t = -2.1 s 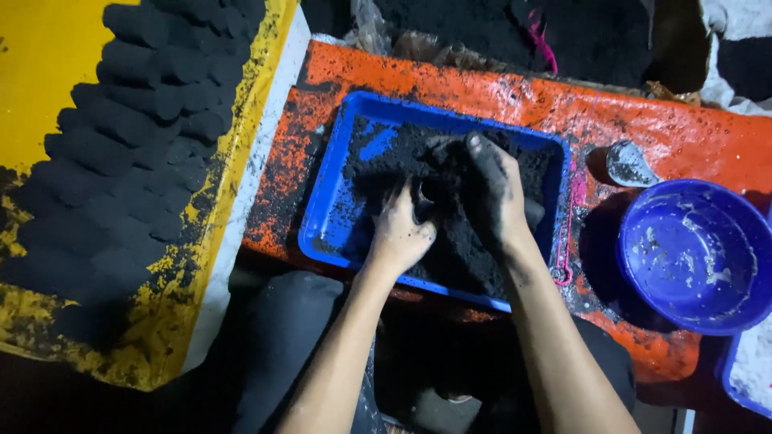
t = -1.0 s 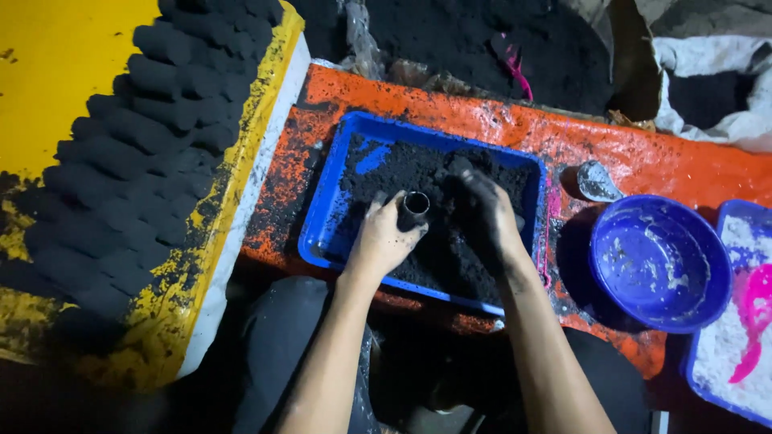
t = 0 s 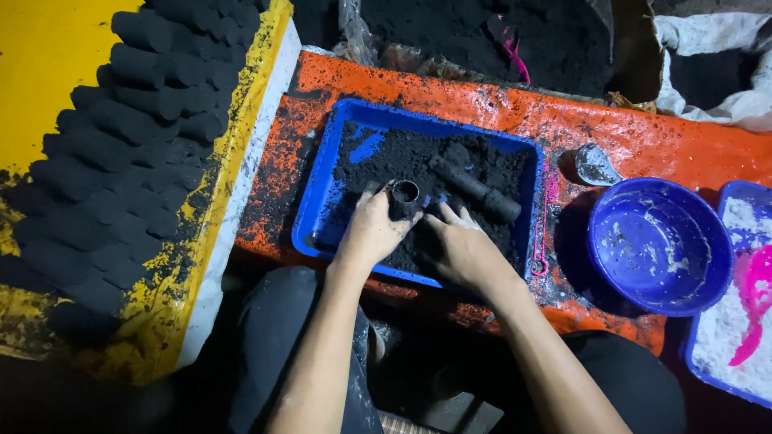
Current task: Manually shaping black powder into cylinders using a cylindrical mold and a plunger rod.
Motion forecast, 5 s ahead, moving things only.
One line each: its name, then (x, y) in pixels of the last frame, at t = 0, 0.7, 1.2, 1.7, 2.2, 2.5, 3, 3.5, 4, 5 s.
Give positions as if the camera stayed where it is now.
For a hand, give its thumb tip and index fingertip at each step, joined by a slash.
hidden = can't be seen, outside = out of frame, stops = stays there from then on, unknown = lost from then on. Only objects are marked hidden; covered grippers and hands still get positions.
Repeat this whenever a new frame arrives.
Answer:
black plunger rod: (475, 189) (475, 189) (475, 189) (475, 189) (475, 189) (475, 189) (475, 189) (476, 185) (471, 179) (454, 159)
left hand: (414, 216)/(402, 187) (416, 218)/(406, 191) (415, 215)/(405, 191) (415, 219)/(404, 199) (413, 226)/(396, 197) (407, 230)/(396, 201) (409, 223)/(401, 197) stops
right hand: (442, 265)/(428, 216) (446, 177)/(441, 178) (439, 176)/(438, 167) (429, 260)/(425, 227) (466, 221)/(459, 204) (444, 175)/(432, 172) (427, 257)/(429, 211) (471, 234)/(470, 219) (427, 175)/(426, 158) (478, 169)/(491, 152)

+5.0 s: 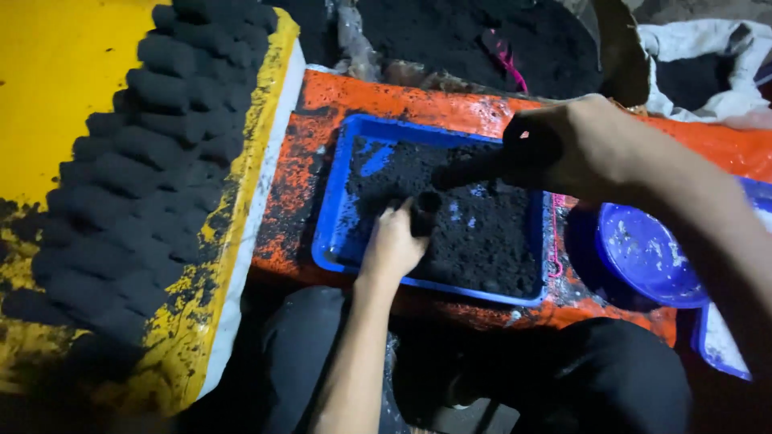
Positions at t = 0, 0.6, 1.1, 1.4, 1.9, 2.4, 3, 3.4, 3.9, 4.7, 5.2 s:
metal cylindrical mold: (425, 213) (418, 218) (411, 226) (413, 227) (414, 214) (424, 224) (423, 219) (424, 228) (412, 225) (413, 227) (406, 229)
black plunger rod: (495, 166) (422, 192) (414, 208) (395, 212) (409, 201) (430, 212) (448, 182) (426, 184) (420, 192) (413, 202) (390, 210)
left hand: (428, 231)/(422, 200) (422, 235)/(419, 215) (415, 239)/(410, 216) (414, 239)/(408, 210) (410, 232)/(405, 222) (410, 235)/(411, 226) (422, 239)/(408, 208) (427, 230)/(415, 217) (427, 227)/(419, 211) (423, 239)/(414, 219) (417, 237)/(410, 211)
right hand: (510, 175)/(521, 158) (459, 187)/(464, 179) (448, 192)/(469, 191) (423, 219)/(431, 198) (440, 201)/(448, 192) (457, 215)/(471, 211) (496, 179)/(497, 159) (458, 185)/(470, 177) (454, 205)/(450, 194) (445, 202)/(454, 192) (432, 214)/(427, 206)

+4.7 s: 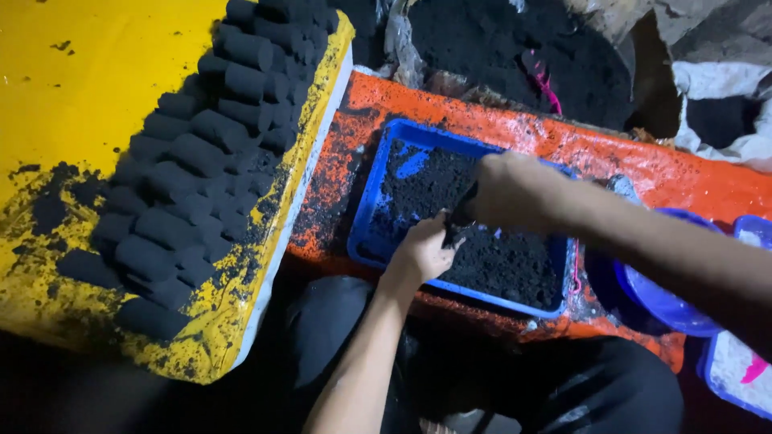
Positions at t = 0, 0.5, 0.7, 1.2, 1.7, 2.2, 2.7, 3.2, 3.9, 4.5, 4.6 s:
metal cylindrical mold: (451, 230) (444, 231) (454, 230) (482, 216) (507, 208) (507, 211) (495, 212) (487, 217) (495, 216) (505, 226) (515, 230)
black plunger rod: (467, 207) (458, 213) (470, 211) (557, 221) (530, 285) (527, 288) (513, 285) (506, 286) (503, 278) (510, 282) (512, 288)
pressed black powder cylinder: hidden hidden hidden hidden hidden hidden hidden hidden (494, 175) (476, 157) (476, 157)
left hand: (461, 242)/(452, 223) (455, 240)/(449, 215) (458, 241)/(450, 214) (469, 235)/(471, 175) (502, 179)/(498, 166) (510, 181)/(499, 166) (511, 179)/(508, 191) (505, 203)/(508, 204) (520, 199)/(507, 209) (531, 213)/(516, 221) (548, 218)/(523, 224)
right hand: (489, 210)/(497, 202) (481, 220)/(477, 212) (487, 205)/(502, 206) (556, 207)/(586, 238) (539, 297)/(542, 279) (530, 296)/(513, 284) (509, 294)/(504, 283) (514, 300)/(500, 288) (515, 273)/(491, 296) (517, 259)/(501, 291) (516, 264)/(502, 293)

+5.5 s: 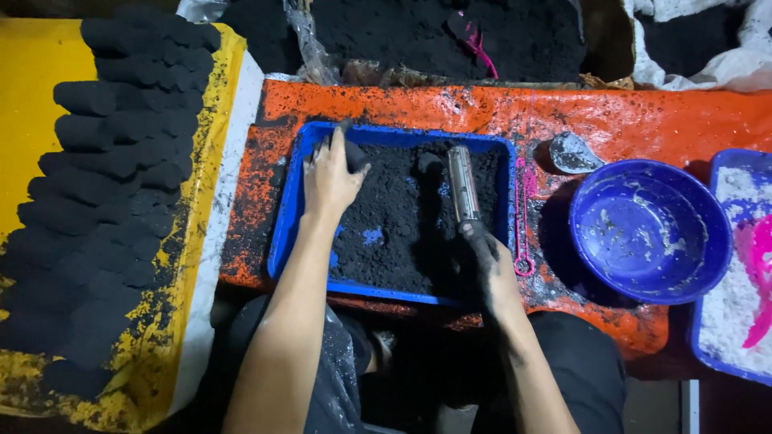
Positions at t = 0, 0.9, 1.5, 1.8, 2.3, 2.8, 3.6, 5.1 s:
metal cylindrical mold: (463, 184) (450, 215) (443, 207) (442, 207) (389, 226) (321, 201) (356, 213) (375, 193)
black plunger rod: (472, 239) (470, 249) (465, 244) (466, 243) (432, 272) (379, 277) (408, 279) (423, 169)
pressed black powder cylinder: (353, 157) outside outside hidden hidden hidden hidden hidden
left hand: (364, 169)/(339, 130) outside (18, 332)/outside outside (367, 210)/(323, 179) (300, 167)/(277, 173) (341, 175)/(324, 170) (363, 183)/(354, 165)
right hand: (460, 227)/(450, 244) (455, 248)/(463, 280) (453, 247)/(449, 264) (454, 249)/(449, 256) (406, 279)/(403, 265) (401, 299)/(387, 335) (431, 301)/(414, 335) (400, 189)/(420, 140)

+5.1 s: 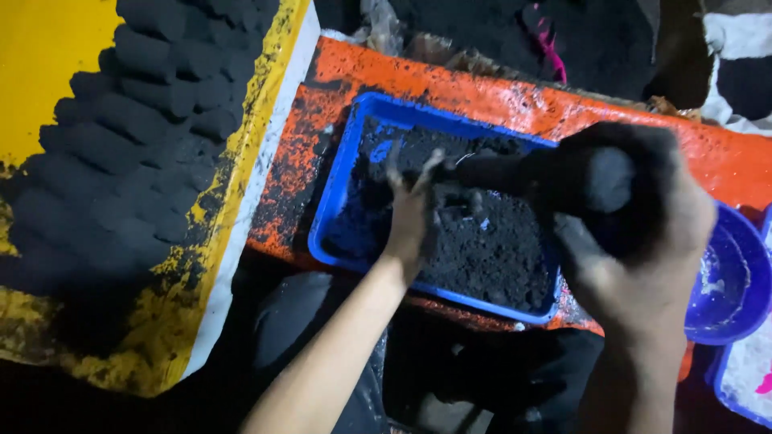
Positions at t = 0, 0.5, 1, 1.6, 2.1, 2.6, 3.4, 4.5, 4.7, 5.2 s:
metal cylindrical mold: (444, 187) (480, 223) (445, 188) (415, 144) (406, 139) (412, 137) (462, 169) (464, 187) stops
black plunger rod: (537, 176) (607, 201) (563, 179) (546, 175) (538, 184) stops
left hand: (436, 175)/(424, 153) (493, 203)/(471, 233) (465, 171)/(437, 195) (444, 162)/(422, 140) (434, 154)/(408, 124) (438, 153)/(414, 126) (479, 182)/(461, 159) (471, 206)/(467, 180) (478, 206)/(474, 179) (473, 206)/(472, 168)
right hand: (558, 201)/(602, 150) (660, 176)/(728, 139) (645, 139)/(626, 174) (559, 200)/(588, 148) (401, 249)/(435, 169) (419, 271)/(430, 190) (531, 159)/(511, 160) (472, 267)/(502, 223) (447, 281)/(479, 234) (502, 206)/(494, 196)

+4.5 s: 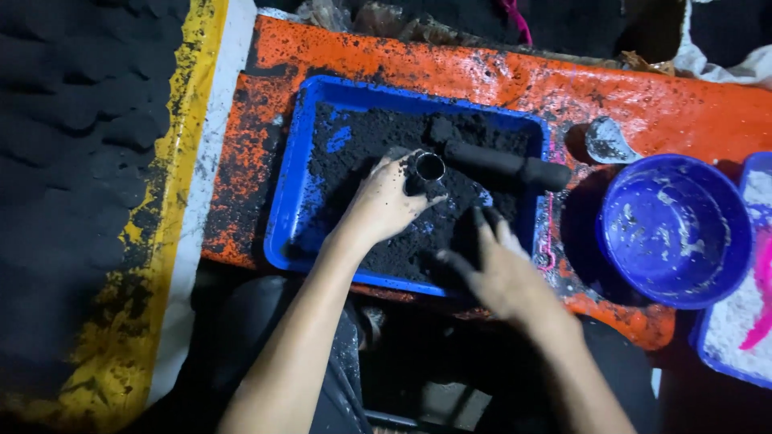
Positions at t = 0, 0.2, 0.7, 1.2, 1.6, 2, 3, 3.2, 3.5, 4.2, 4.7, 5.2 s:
metal cylindrical mold: (425, 174) (427, 177) (428, 175) (432, 175) (425, 171) (406, 163) (425, 169) (423, 172) (423, 175) (426, 170) (430, 177) (420, 175)
left hand: (433, 195)/(428, 165) (440, 195)/(435, 164) (433, 196)/(430, 152) (427, 200)/(424, 157) (426, 193)/(418, 147) (410, 181)/(410, 147) (435, 195)/(423, 154) (440, 195)/(429, 151) (437, 192)/(425, 148) (447, 192)/(429, 149) (432, 206)/(421, 158) (440, 195)/(420, 153)
right hand: (441, 260)/(471, 208) (417, 276)/(448, 222) (462, 195)/(456, 182) (491, 142)/(480, 123) (386, 259)/(407, 216) (373, 269)/(360, 246) (479, 154)/(476, 133) (481, 229)/(476, 193) (364, 266)/(369, 252) (470, 207)/(464, 193) (467, 152)/(469, 125) (522, 214)/(528, 158)

